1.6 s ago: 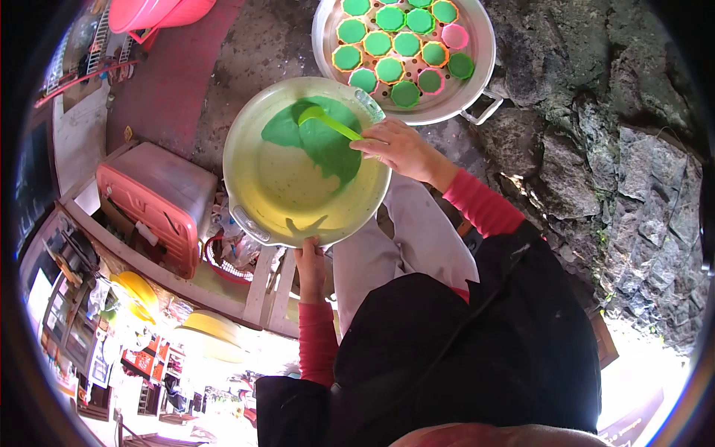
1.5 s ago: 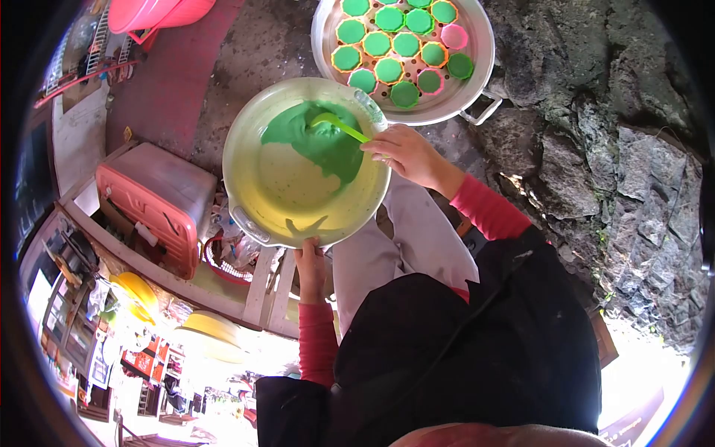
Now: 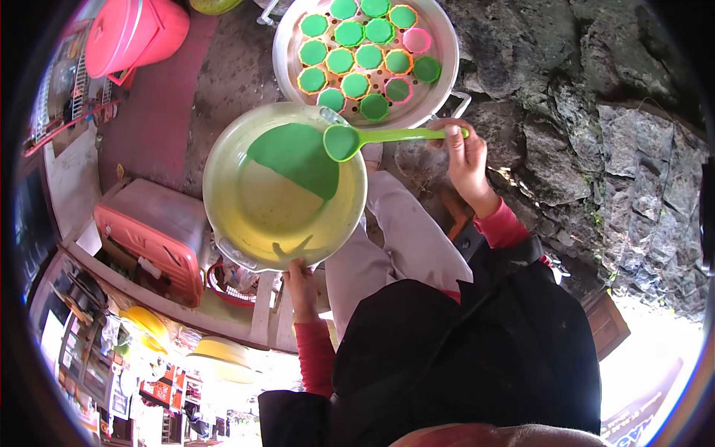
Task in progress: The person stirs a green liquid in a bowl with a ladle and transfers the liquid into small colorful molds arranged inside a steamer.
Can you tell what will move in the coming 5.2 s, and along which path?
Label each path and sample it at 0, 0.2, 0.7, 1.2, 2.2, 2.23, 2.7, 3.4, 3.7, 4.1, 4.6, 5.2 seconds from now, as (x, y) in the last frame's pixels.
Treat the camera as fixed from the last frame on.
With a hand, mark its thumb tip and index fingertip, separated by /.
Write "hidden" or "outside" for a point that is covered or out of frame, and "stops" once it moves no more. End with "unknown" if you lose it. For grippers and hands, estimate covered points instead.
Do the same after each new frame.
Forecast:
green plastic ladle: (385, 135) (414, 113) (437, 82) (438, 80) (438, 83) (438, 83) (440, 81) (456, 47) (451, 46) (445, 44) (330, 147) (355, 155)
right hand: (451, 124)/(437, 122) (482, 111)/(464, 109) (486, 87)/(473, 86) (486, 81)/(472, 84) (486, 79)/(472, 83) (486, 79)/(472, 83) (487, 78)/(473, 82) (483, 62)/(480, 59) (473, 67)/(474, 60) (456, 81)/(455, 68) (369, 172)/(357, 165) (398, 144)/(390, 142)

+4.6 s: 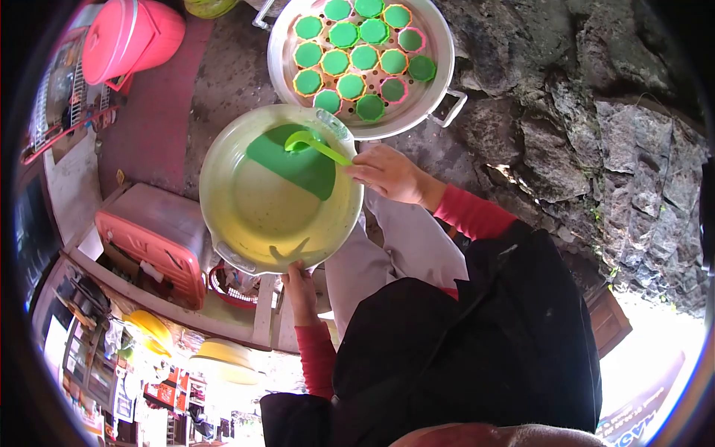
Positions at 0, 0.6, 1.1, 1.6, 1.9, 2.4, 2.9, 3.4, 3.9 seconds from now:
green plastic ladle: (324, 150) (349, 158) (418, 112) (437, 92) (437, 91) (441, 87) (445, 64) stops
right hand: (364, 174)/(352, 167) (391, 146)/(385, 143) (476, 112)/(462, 109) (480, 96)/(471, 93) (477, 95)/(469, 92) (490, 90)/(478, 89) (494, 67)/(479, 67) stops

